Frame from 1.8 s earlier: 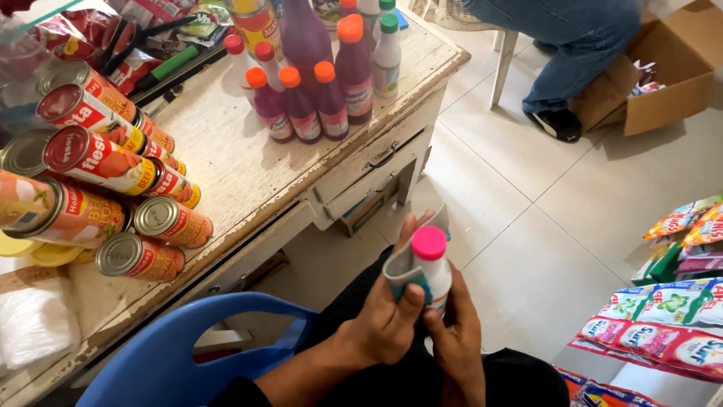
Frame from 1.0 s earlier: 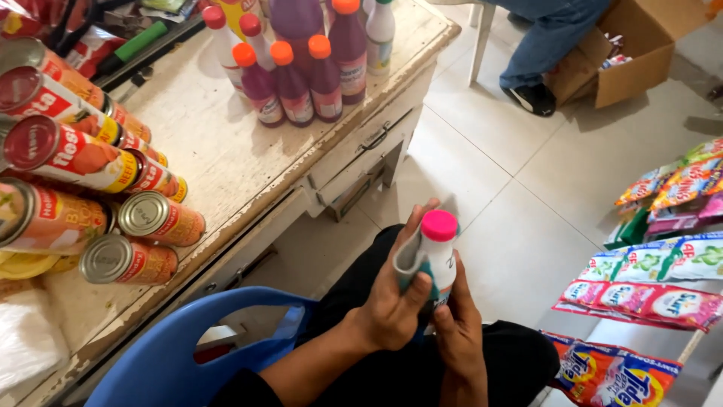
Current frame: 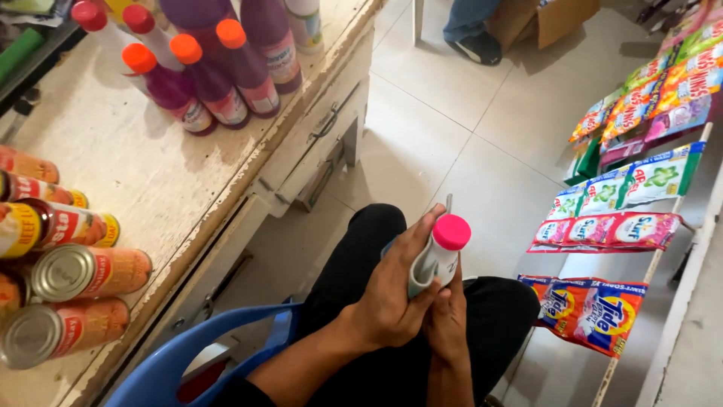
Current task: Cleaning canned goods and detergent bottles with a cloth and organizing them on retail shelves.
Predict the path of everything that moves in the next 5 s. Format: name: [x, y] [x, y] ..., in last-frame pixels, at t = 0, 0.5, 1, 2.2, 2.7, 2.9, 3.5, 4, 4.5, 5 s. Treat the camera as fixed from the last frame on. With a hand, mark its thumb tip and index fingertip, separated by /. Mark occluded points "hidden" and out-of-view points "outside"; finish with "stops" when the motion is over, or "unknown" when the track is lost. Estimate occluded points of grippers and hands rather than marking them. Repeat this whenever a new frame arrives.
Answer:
white bottle with pink cap: [441, 260] [457, 255] [446, 263] [483, 376] outside outside [438, 403] outside [456, 403] outside
teal and grey cloth: [421, 275] [428, 272] [422, 305] [467, 390] outside outside outside outside outside outside
left hand: [441, 279]/[431, 216] [441, 280]/[443, 220] [438, 311]/[430, 236] outside/[526, 368] outside outside/[511, 380] outside/[499, 397] outside outside/[501, 399] outside
right hand: [443, 290]/[448, 247] [437, 292]/[451, 255] [435, 298]/[455, 254] outside/[488, 362] outside outside/[488, 406] outside/[449, 398] outside outside/[465, 405] outside

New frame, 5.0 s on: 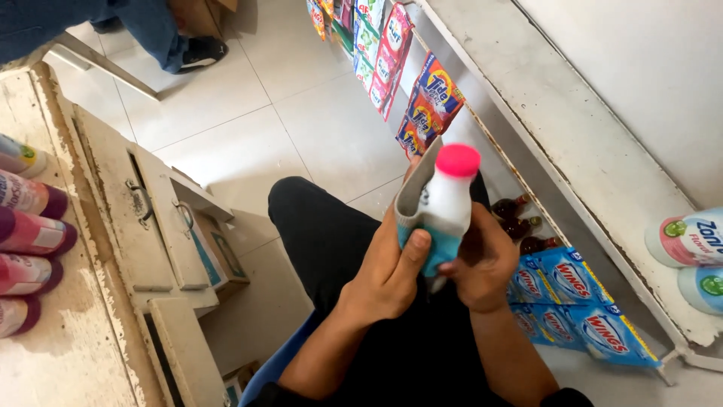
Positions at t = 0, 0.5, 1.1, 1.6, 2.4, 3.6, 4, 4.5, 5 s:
white bottle with pink cap: [447, 206] [437, 202] [466, 209] [446, 221] [396, 191] [355, 162] [362, 157] [368, 155] [368, 156]
teal and grey cloth: [427, 230] [422, 217] [452, 233] [441, 241] [388, 213] [335, 206] [340, 202] [348, 200] [348, 201]
left hand: [430, 234]/[429, 165] [432, 219]/[421, 155] [452, 233]/[445, 165] [469, 252]/[451, 181] [401, 210]/[391, 170] [323, 196]/[325, 145] [332, 195]/[328, 142] [352, 189]/[339, 139] [354, 188]/[339, 138]
right hand: [438, 260]/[459, 205] [421, 245]/[445, 199] [471, 247]/[467, 200] [430, 264]/[447, 225] [397, 258]/[416, 206] [348, 236]/[363, 175] [365, 232]/[375, 172] [371, 228]/[380, 172] [370, 227]/[379, 172]

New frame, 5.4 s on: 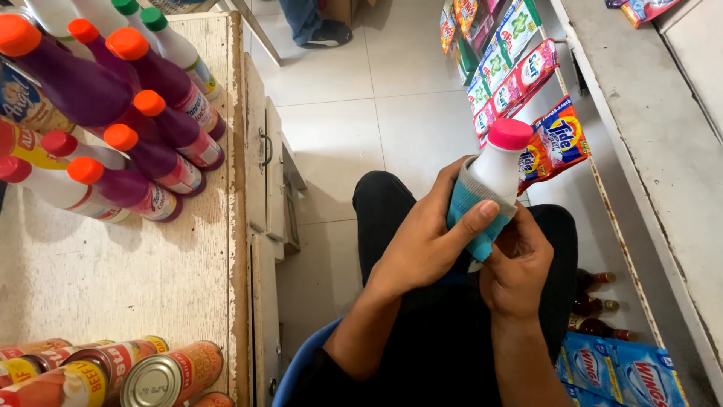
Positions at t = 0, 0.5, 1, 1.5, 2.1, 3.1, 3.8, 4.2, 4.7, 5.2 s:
white bottle with pink cap: [494, 179] [492, 184] [486, 190] [491, 185] [514, 174] outside outside outside outside hidden
teal and grey cloth: [478, 215] [477, 217] [469, 218] [472, 216] [499, 223] [669, 205] [661, 204] [649, 209] [649, 209] hidden
left hand: [497, 208]/[484, 157] [486, 201]/[487, 159] [474, 194]/[496, 180] [472, 194]/[493, 171] [514, 210]/[492, 156] [689, 190]/[716, 170] [701, 159]/outside outside unknown
right hand: [474, 247]/[497, 198] [471, 251]/[497, 201] [462, 255]/[491, 203] [468, 252]/[494, 203] [497, 230]/[518, 192] [671, 216]/outside [674, 192]/outside outside unknown

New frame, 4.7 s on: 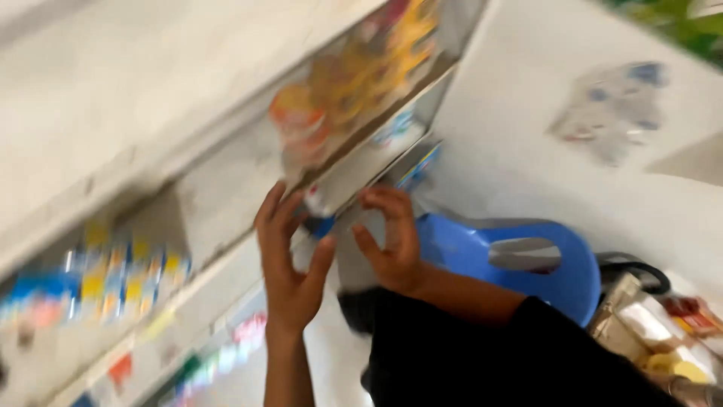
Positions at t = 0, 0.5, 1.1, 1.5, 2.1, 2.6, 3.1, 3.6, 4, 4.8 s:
left hand: [330, 239]/[300, 196] [408, 129]/[407, 13] unknown
right hand: [355, 226]/[367, 195] [528, 90]/outside unknown

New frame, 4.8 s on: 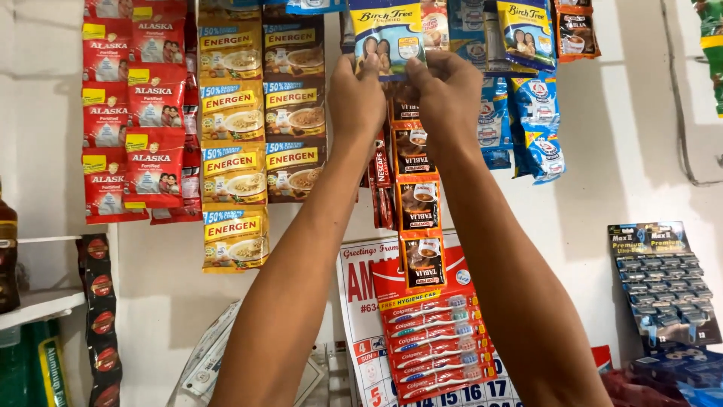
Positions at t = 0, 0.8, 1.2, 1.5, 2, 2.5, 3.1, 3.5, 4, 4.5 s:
strip of yellow Birch Tree sachets: [387, 38] [401, 85] [392, 93] [399, 97] [402, 189] outside outside outside hidden hidden
left hand: [369, 59]/[374, 66] [360, 92]/[382, 104] [374, 125]/[371, 128] [380, 141]/[380, 144] [379, 305]/[385, 304] outside outside outside unknown
right hand: [413, 62]/[412, 59] [434, 135]/[434, 131] [426, 157]/[426, 154] [437, 175]/[436, 171] [474, 223]/[426, 220] outside/[431, 406] outside unknown

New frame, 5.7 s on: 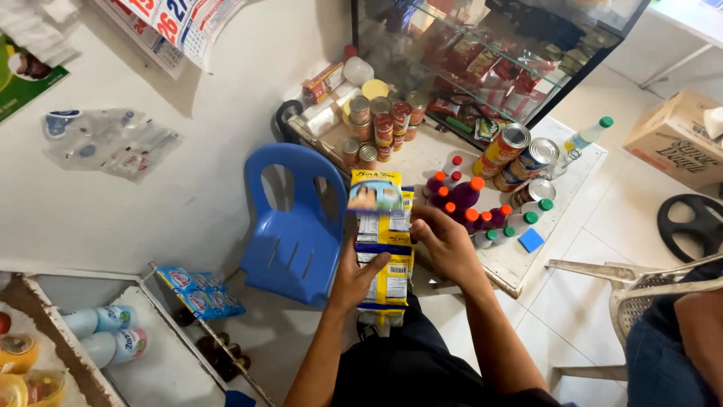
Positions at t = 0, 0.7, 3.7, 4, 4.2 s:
strip of yellow Birch Tree sachets: [381, 243] [426, 238] hidden hidden hidden
left hand: [390, 263]/[377, 235] [412, 275]/[396, 242] [381, 170]/[364, 151] [380, 174]/[363, 151] [374, 177]/[347, 160]
right hand: [414, 224]/[412, 210] [415, 259]/[432, 236] unknown

